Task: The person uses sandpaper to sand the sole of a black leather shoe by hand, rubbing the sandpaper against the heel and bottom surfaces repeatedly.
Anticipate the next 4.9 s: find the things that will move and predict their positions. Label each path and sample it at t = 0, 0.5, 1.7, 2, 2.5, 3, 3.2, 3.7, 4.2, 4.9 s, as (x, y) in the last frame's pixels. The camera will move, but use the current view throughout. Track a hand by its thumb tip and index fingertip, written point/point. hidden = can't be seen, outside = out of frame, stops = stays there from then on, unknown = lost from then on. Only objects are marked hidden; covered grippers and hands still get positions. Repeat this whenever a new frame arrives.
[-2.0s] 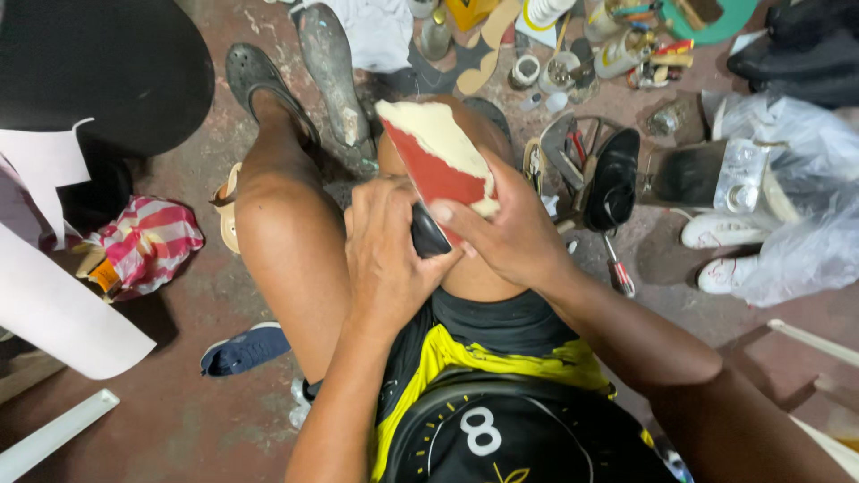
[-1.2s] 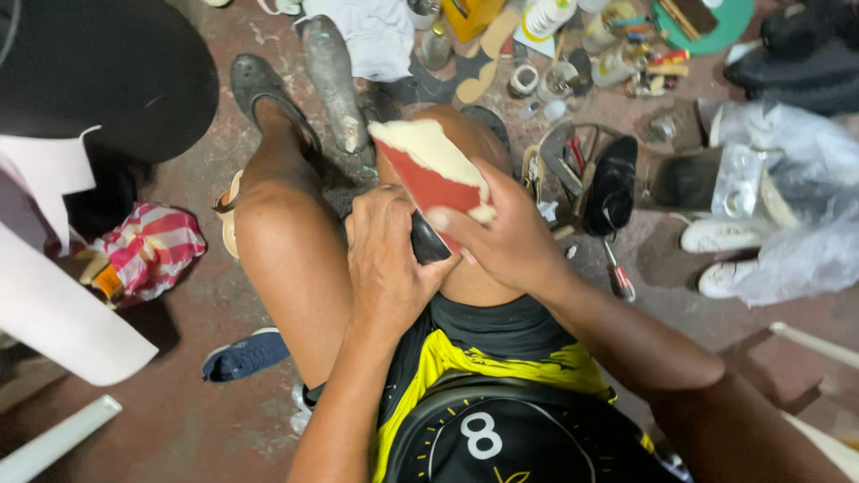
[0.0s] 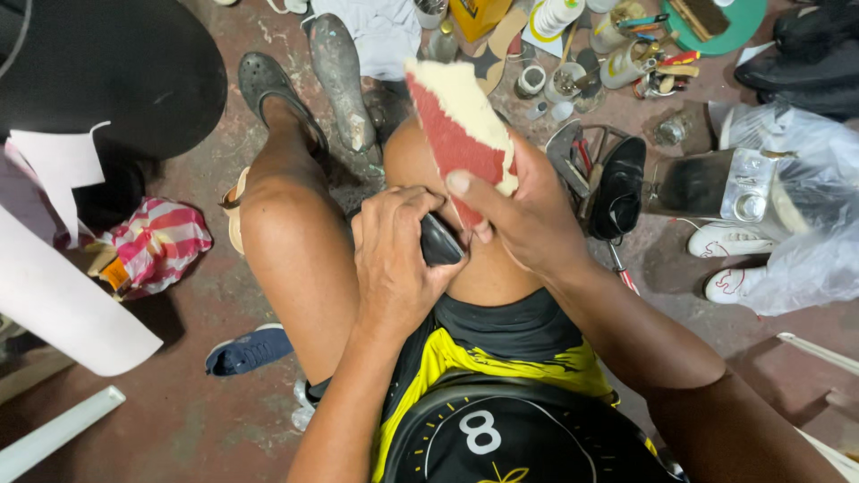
red and cream sandpaper piece: (460, 131) (431, 164) (429, 152) (432, 164) (456, 180) (425, 153) (436, 165) (420, 149) (433, 152) (422, 124)
right hand: (454, 179)/(449, 141) (435, 212)/(430, 182) (431, 202)/(430, 155) (438, 214)/(436, 183) (452, 211)/(450, 165) (445, 209)/(433, 166) (443, 217)/(430, 172) (440, 214)/(430, 169) (447, 215)/(439, 168) (427, 178)/(422, 129)

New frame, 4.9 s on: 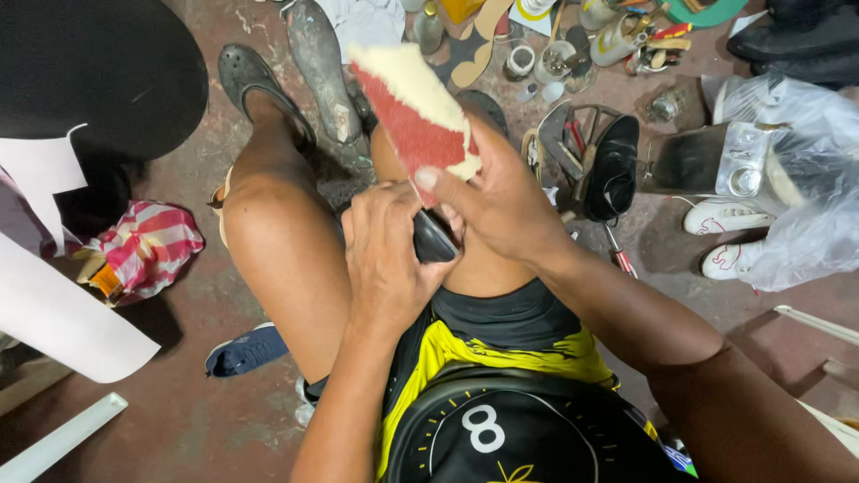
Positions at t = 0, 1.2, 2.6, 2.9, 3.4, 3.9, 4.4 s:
red and cream sandpaper piece: (417, 117) (456, 161) (421, 152) (433, 156) (432, 162) (419, 150) (444, 179)
black leather shoe with tan insole: (432, 237) (418, 251) (426, 244) (430, 246) (419, 236) (420, 239) (423, 243)
left hand: (460, 225)/(424, 190) (473, 261)/(423, 206) (462, 245)/(423, 201) (465, 252)/(427, 209) (457, 251)/(422, 200) (461, 247)/(418, 202) (463, 256)/(426, 200)
right hand: (422, 172)/(417, 121) (465, 224)/(458, 176) (433, 218)/(424, 159) (432, 218)/(423, 159) (438, 219)/(429, 167) stops

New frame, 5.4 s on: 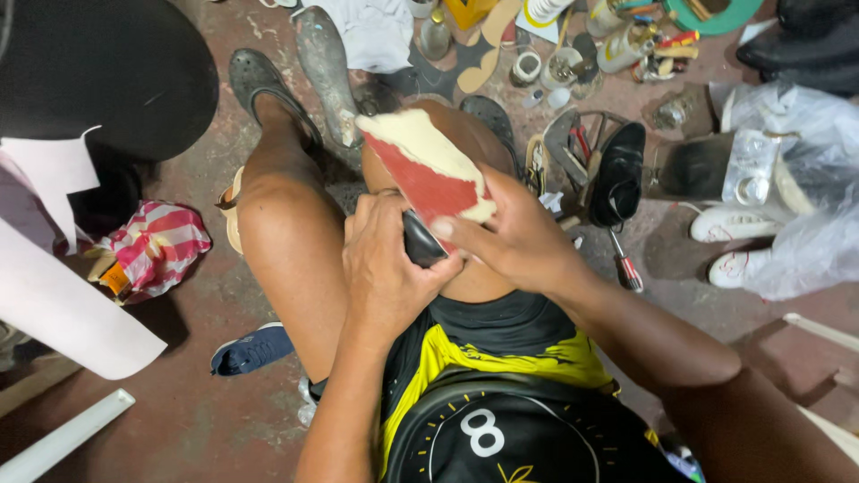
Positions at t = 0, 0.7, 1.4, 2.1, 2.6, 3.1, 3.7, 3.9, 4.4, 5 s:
red and cream sandpaper piece: (427, 169) (468, 153) (467, 163) (470, 162) (470, 185) (462, 177) (508, 137) (494, 158) (475, 179) (451, 188)
black leather shoe with tan insole: (421, 241) (419, 263) (437, 249) (448, 251) (457, 252) (461, 254) (452, 254) (450, 268) stops
left hand: (460, 253)/(421, 205) (407, 249)/(420, 232) (402, 211)/(438, 229) (414, 208)/(446, 223) (425, 204)/(448, 219) (433, 205)/(456, 203) (430, 199)/(449, 197) (457, 202)/(449, 161) (471, 202)/(461, 200) (470, 201)/(448, 160)
right hand: (427, 218)/(416, 157) (471, 201)/(462, 170) (465, 243)/(462, 177) (468, 233)/(464, 172) (478, 237)/(467, 208) (474, 235)/(461, 211) (531, 178)/(513, 125) (518, 189)/(500, 153) (493, 199)/(489, 162) (495, 197)/(454, 190)

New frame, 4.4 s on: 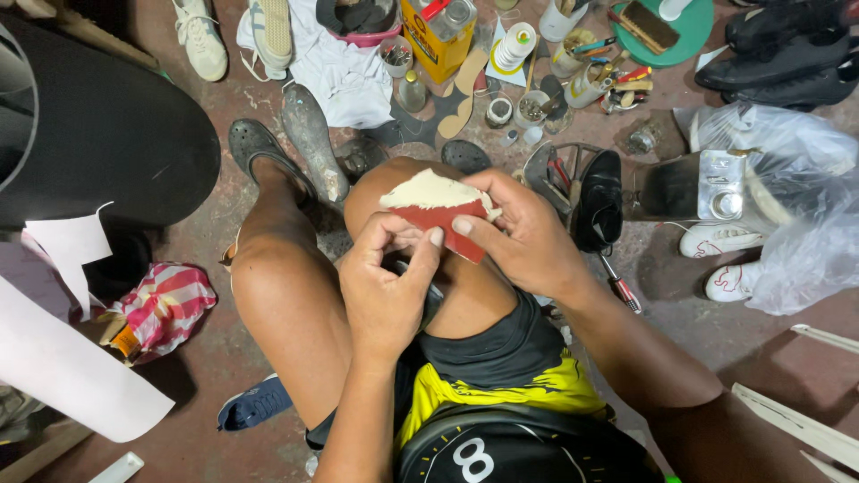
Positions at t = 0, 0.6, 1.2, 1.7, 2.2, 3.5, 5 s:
red and cream sandpaper piece: (440, 211) (416, 221) (440, 215) (420, 224) (425, 215) (431, 219) (420, 207)
black leather shoe with tan insole: (427, 298) (427, 298) (421, 289) (435, 276) (443, 271) stops
left hand: (436, 232)/(427, 231) (433, 231)/(411, 196) (379, 226)/(395, 203) (386, 221)/(405, 241) (391, 219)/(384, 192) (385, 213)/(358, 162) (388, 217)/(364, 168)
right hand: (460, 226)/(454, 193) (457, 225)/(421, 222) (459, 242)/(455, 236) (446, 249)/(435, 237) (442, 243)/(427, 197) (458, 254)/(436, 228) (450, 237)/(431, 214)

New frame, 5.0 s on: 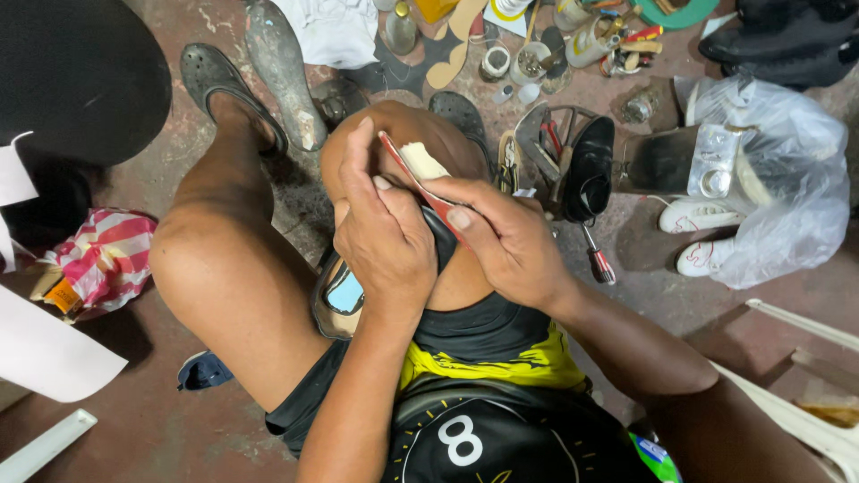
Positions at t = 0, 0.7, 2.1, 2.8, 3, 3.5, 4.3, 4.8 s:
red and cream sandpaper piece: (423, 174) (419, 167) (417, 154) (424, 141) (418, 165) (429, 177) (417, 158) (436, 170)
left hand: (385, 184)/(361, 124) (381, 176)/(356, 117) (382, 167)/(350, 117) (389, 180)/(359, 122) (390, 178)/(357, 123) (396, 183)/(358, 117) (382, 177)/(345, 122) (391, 187)/(372, 125)
right hand: (455, 211)/(434, 184) (454, 214)/(432, 189) (455, 215)/(439, 184) (466, 191)/(441, 162) (462, 212)/(436, 185) (465, 208)/(441, 180) (451, 198)/(429, 170) (451, 223)/(434, 164)

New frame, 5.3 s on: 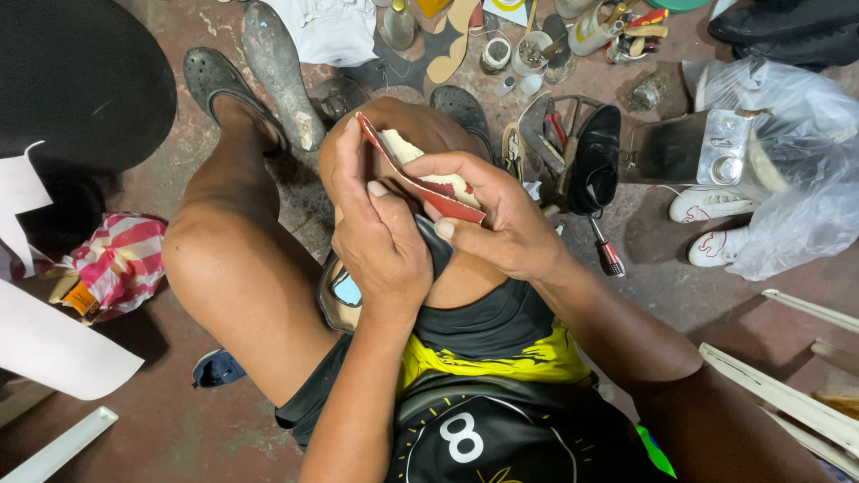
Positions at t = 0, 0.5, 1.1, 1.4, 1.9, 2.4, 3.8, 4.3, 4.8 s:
red and cream sandpaper piece: (419, 174) (414, 170) (422, 172) (425, 182) (426, 175) (410, 169) (407, 158) (408, 167) (425, 184)
left hand: (373, 190)/(348, 122) (373, 190)/(350, 125) (370, 184)/(341, 123) (370, 180)/(337, 123) (373, 177)/(333, 125) (377, 176)/(341, 120) (370, 174)/(335, 119) (369, 174)/(331, 123) (376, 185)/(338, 123)
right hand: (443, 232)/(415, 171) (442, 228)/(413, 164) (451, 230)/(429, 175) (470, 214)/(436, 186) (461, 219)/(437, 194) (457, 217)/(431, 195) (452, 212)/(429, 188) (452, 219)/(429, 196) (452, 221)/(427, 197)

